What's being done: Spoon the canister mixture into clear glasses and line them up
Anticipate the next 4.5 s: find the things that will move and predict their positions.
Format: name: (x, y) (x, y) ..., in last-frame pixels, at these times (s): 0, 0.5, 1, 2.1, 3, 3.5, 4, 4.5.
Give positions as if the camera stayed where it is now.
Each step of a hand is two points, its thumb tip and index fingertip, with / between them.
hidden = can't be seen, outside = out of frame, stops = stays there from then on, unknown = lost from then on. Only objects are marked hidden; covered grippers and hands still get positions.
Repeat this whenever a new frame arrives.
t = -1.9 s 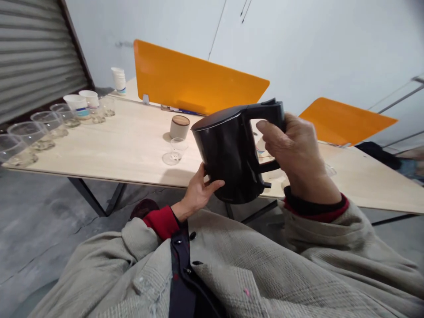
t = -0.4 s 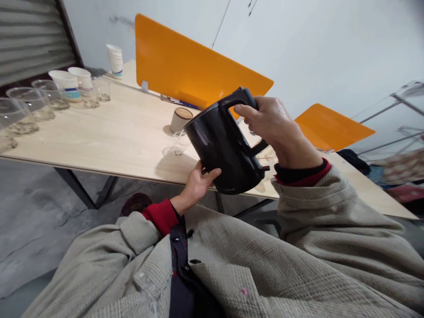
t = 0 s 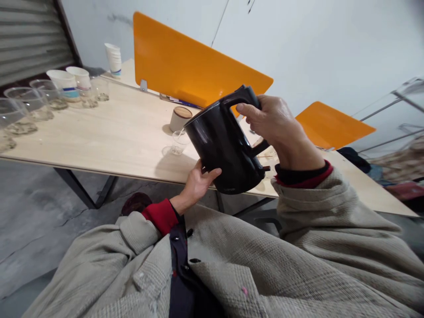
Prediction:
black electric kettle: (223, 147) (232, 143) (222, 119) hidden (226, 113) stops
left hand: (224, 168)/(214, 158) (221, 168)/(209, 149) (181, 164)/(181, 153) (164, 151)/(162, 143) (166, 156)/(168, 144) (163, 154)/(163, 143) (167, 154)/(163, 144) (167, 154)/(165, 145)
right hand: (234, 107)/(247, 115) (271, 116)/(282, 130) (255, 101)/(251, 109) unknown

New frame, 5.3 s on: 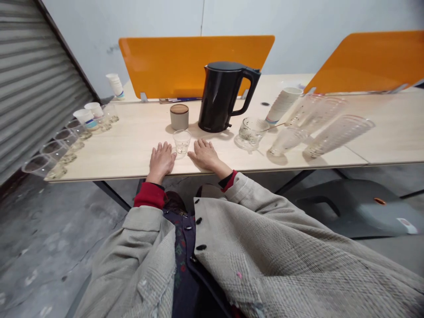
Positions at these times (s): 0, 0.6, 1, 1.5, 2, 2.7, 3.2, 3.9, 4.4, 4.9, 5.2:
long gold spoon: (265, 129) (265, 129) (265, 129) (265, 129) (265, 129) (265, 129) (265, 129) (265, 129) (265, 129) (263, 131) (270, 120)
right hand: (189, 152)/(195, 144) (189, 152)/(195, 143) (189, 152)/(194, 144) (188, 152)/(194, 144) (188, 151)/(194, 144) (188, 151)/(194, 145) (188, 152)/(194, 144) (189, 151)/(194, 143) (251, 124)/(263, 114) (277, 119)/(272, 122) (293, 113)/(283, 116)

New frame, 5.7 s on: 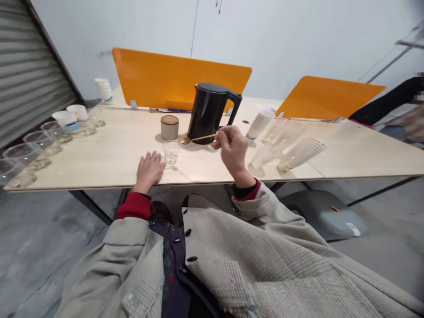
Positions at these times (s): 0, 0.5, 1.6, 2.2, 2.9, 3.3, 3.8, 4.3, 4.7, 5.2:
long gold spoon: (201, 138) (177, 147) (177, 148) (225, 127) hidden hidden hidden hidden hidden hidden
right hand: (220, 128)/(219, 134) (187, 139)/(185, 144) (186, 139)/(184, 144) (249, 119)/(244, 127) unknown

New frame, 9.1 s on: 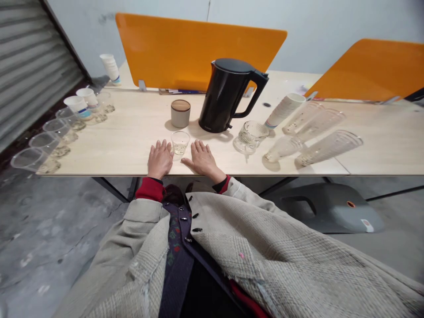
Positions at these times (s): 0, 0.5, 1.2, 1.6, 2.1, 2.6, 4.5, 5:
clear plastic cup: (180, 143) (180, 143) (180, 143) (180, 143) (180, 143) (181, 144) (95, 128) (92, 128)
right hand: (181, 158)/(192, 143) (180, 157)/(192, 143) (181, 158)/(192, 143) (181, 158)/(192, 143) (181, 158)/(192, 144) (179, 154)/(188, 134) (97, 132)/(99, 122) (96, 132)/(100, 125)

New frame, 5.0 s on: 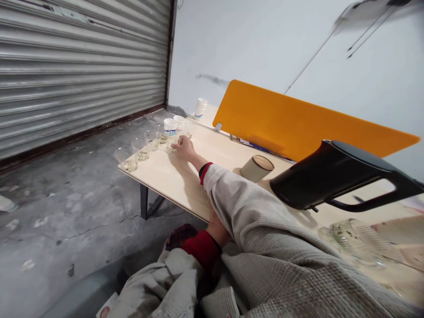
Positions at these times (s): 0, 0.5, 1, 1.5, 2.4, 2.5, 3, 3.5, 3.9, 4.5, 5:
clear plastic cup: hidden hidden hidden hidden outside outside outside (264, 192) (255, 190) stops
right hand: (172, 145)/(178, 142) (175, 148)/(184, 138) (308, 220)/(303, 214) outside outside outside outside (267, 190)/(259, 191) (255, 189)/(249, 190) (276, 194)/(272, 185) (260, 164)/(274, 153)

